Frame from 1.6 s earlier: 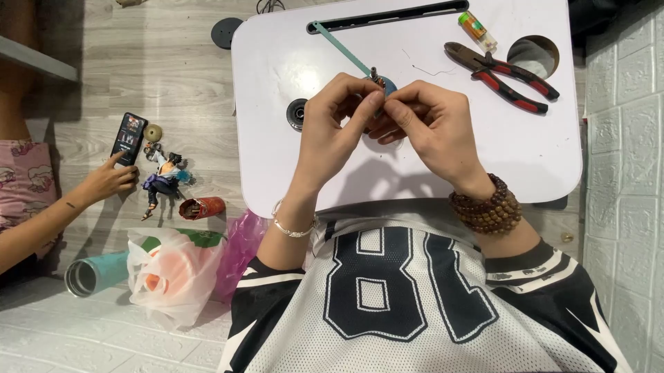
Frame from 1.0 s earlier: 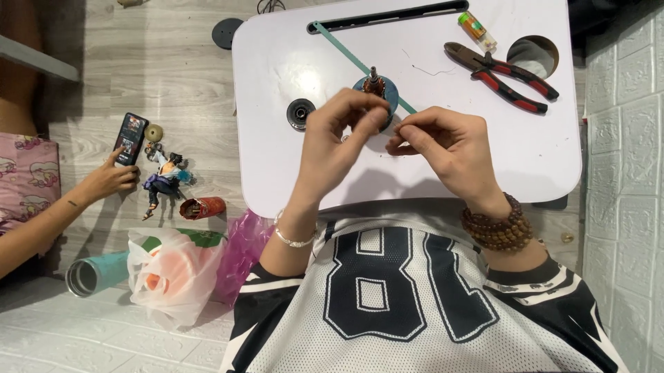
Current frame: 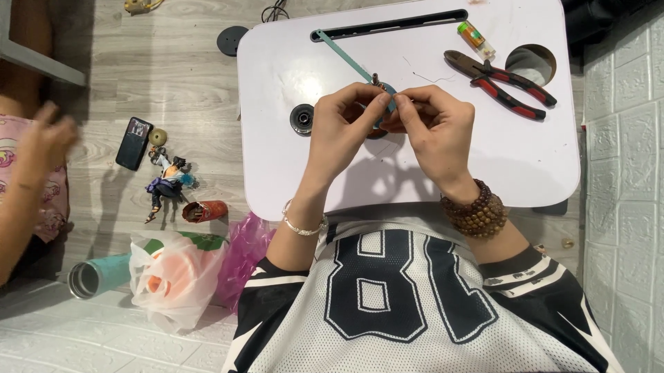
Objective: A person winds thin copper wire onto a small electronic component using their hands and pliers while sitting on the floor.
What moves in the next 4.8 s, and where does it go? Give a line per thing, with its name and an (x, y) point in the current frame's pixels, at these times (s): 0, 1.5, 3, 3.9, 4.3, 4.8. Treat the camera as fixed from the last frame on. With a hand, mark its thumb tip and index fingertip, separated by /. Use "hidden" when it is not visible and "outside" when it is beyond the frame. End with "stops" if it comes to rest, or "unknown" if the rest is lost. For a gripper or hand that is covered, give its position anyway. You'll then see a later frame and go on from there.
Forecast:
thin copper wire strand: (393, 97) (393, 117) (394, 126) (398, 144) stops
left hand: (392, 99)/(394, 99) (380, 112)/(384, 116) (380, 93)/(378, 73) (379, 90)/(379, 62) (379, 87)/(380, 65) (380, 90)/(369, 62)
right hand: (400, 94)/(393, 99) (401, 110)/(393, 113) (394, 127)/(387, 136) (401, 141)/(392, 148) stops

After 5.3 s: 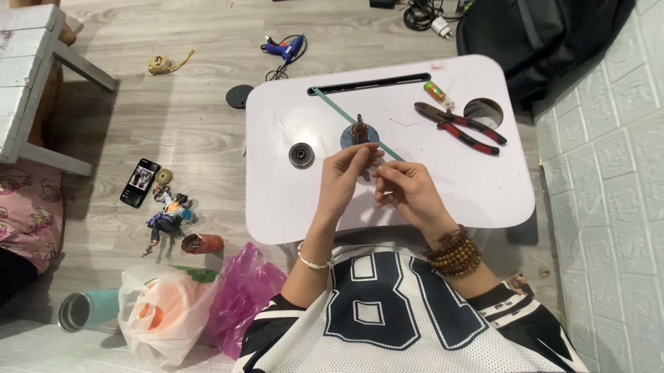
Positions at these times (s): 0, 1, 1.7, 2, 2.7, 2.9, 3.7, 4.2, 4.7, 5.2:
thin copper wire strand: (378, 163) (377, 161) (377, 166) (379, 160) (386, 132) (380, 125) (375, 121) (375, 121) (374, 121) (360, 121)
left hand: (366, 149)/(378, 144) (372, 153)/(382, 148) (374, 155)/(381, 153) (376, 155)/(380, 152) (349, 149)/(355, 148) (335, 142)/(344, 141) (342, 141)/(350, 142) (324, 130)/(333, 132) (336, 133)/(342, 133) (353, 119)/(352, 120)
right hand: (380, 167)/(375, 176) (382, 166)/(374, 175) (379, 169)/(376, 178) (384, 169)/(382, 169) (416, 143)/(410, 147) (420, 133)/(414, 136) (409, 129)/(406, 129) (418, 124)/(415, 127) (409, 136)/(411, 118) (366, 123)/(366, 115)

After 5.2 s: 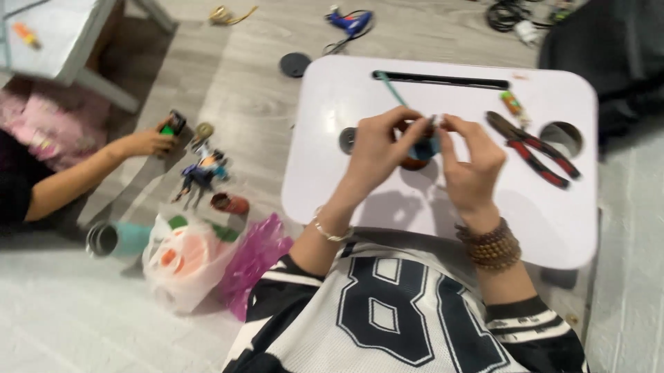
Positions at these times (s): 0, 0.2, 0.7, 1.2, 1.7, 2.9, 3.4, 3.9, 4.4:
left hand: (428, 119)/(425, 119) (428, 121)/(425, 124) (401, 127)/(400, 129) (373, 132)/(373, 133) (363, 128)/(363, 129) (429, 130)/(430, 121) (432, 130)/(422, 107) (429, 139)/(431, 135) (415, 128)/(417, 130)
right hand: (439, 126)/(443, 118) (443, 125)/(444, 122) (450, 117)/(447, 119) (482, 131)/(478, 131) (505, 132)/(500, 133) (448, 137)/(449, 125) (458, 133)/(464, 116) (441, 145)/(439, 135) (462, 135)/(458, 128)

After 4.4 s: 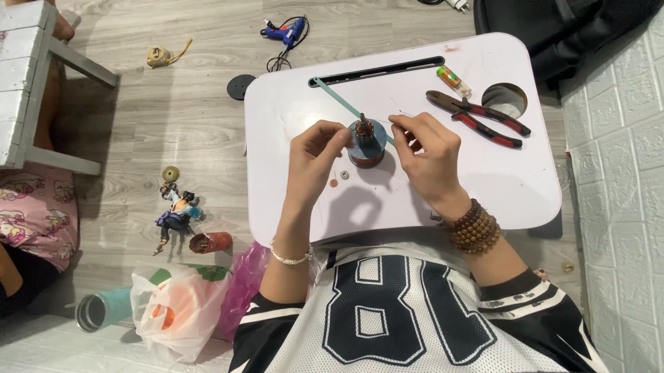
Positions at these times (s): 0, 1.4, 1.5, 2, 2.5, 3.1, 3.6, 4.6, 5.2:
thin copper wire strand: (371, 122) (366, 129) (365, 130) (367, 130) (364, 133) (372, 135) (377, 134) (382, 119) (382, 116)
left hand: (348, 131)/(352, 132) (363, 140)/(371, 130) (362, 146)/(369, 133) (362, 150)/(368, 137) (364, 139)/(362, 126) (372, 135)/(371, 128) (360, 128)/(367, 133) (353, 125)/(366, 122) (354, 130)/(368, 121)
right hand: (397, 125)/(390, 120) (370, 128)/(369, 129) (366, 128)/(368, 125) (371, 125)/(368, 126) (362, 132)/(362, 131) (374, 135)/(367, 140) (385, 139)/(376, 151) (392, 112)/(390, 117) (394, 109)/(392, 113)

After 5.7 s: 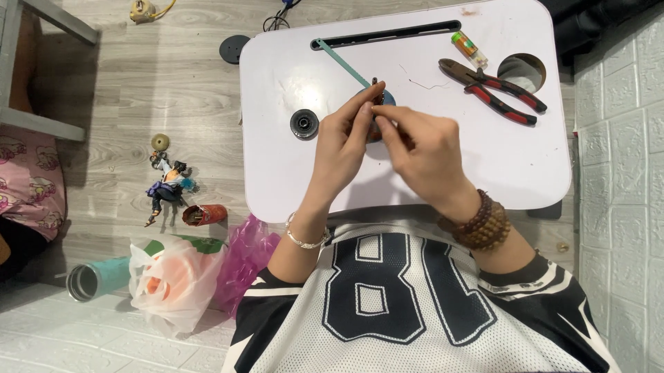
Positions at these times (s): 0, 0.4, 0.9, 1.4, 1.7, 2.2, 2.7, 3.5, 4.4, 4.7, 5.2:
thin copper wire strand: (373, 108) (365, 135) (375, 98) (373, 96) (374, 95) (373, 92) (372, 94) (379, 91) (394, 93) (386, 94) (377, 93)
left hand: (369, 108)/(381, 86) (370, 107)/(384, 91) (372, 105)/(381, 91) (371, 106)/(375, 97) (372, 106)/(376, 100) (355, 91)/(369, 93) (349, 101)/(367, 96) (374, 69)/(368, 86) (423, 117)/(428, 120) (429, 119)/(426, 121) (448, 131)/(442, 145)
right hand: (382, 116)/(373, 110) (362, 147)/(362, 143) (376, 95)/(376, 105) (373, 93)/(373, 94) (374, 91)/(374, 90) (381, 90)/(380, 94) (383, 91)/(382, 93) (374, 112)/(381, 115) (341, 113)/(343, 106) (325, 113)/(324, 109) (305, 115)/(302, 112)

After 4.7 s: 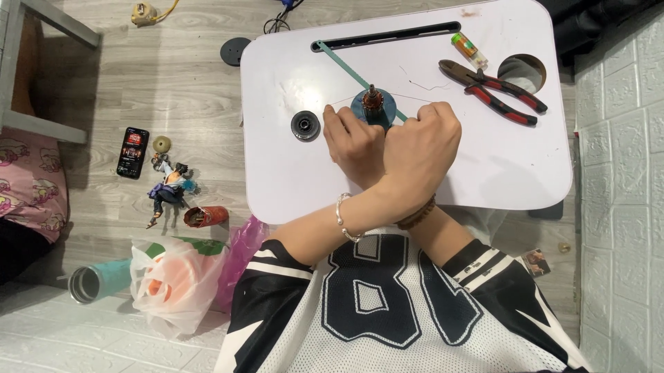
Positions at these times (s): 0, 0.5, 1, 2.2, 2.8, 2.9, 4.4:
left hand: (430, 120)/(427, 121) (449, 131)/(443, 145) (463, 148)/(461, 163) (326, 118)/(316, 92) (350, 98)/(354, 98) (346, 100)/(351, 100) (456, 125)/(451, 117)
right hand: (325, 114)/(325, 110) (305, 116)/(303, 113) (287, 126)/(281, 122) (397, 233)/(390, 224) (391, 94)/(390, 91) (400, 92)/(397, 90) (307, 142)/(303, 137)

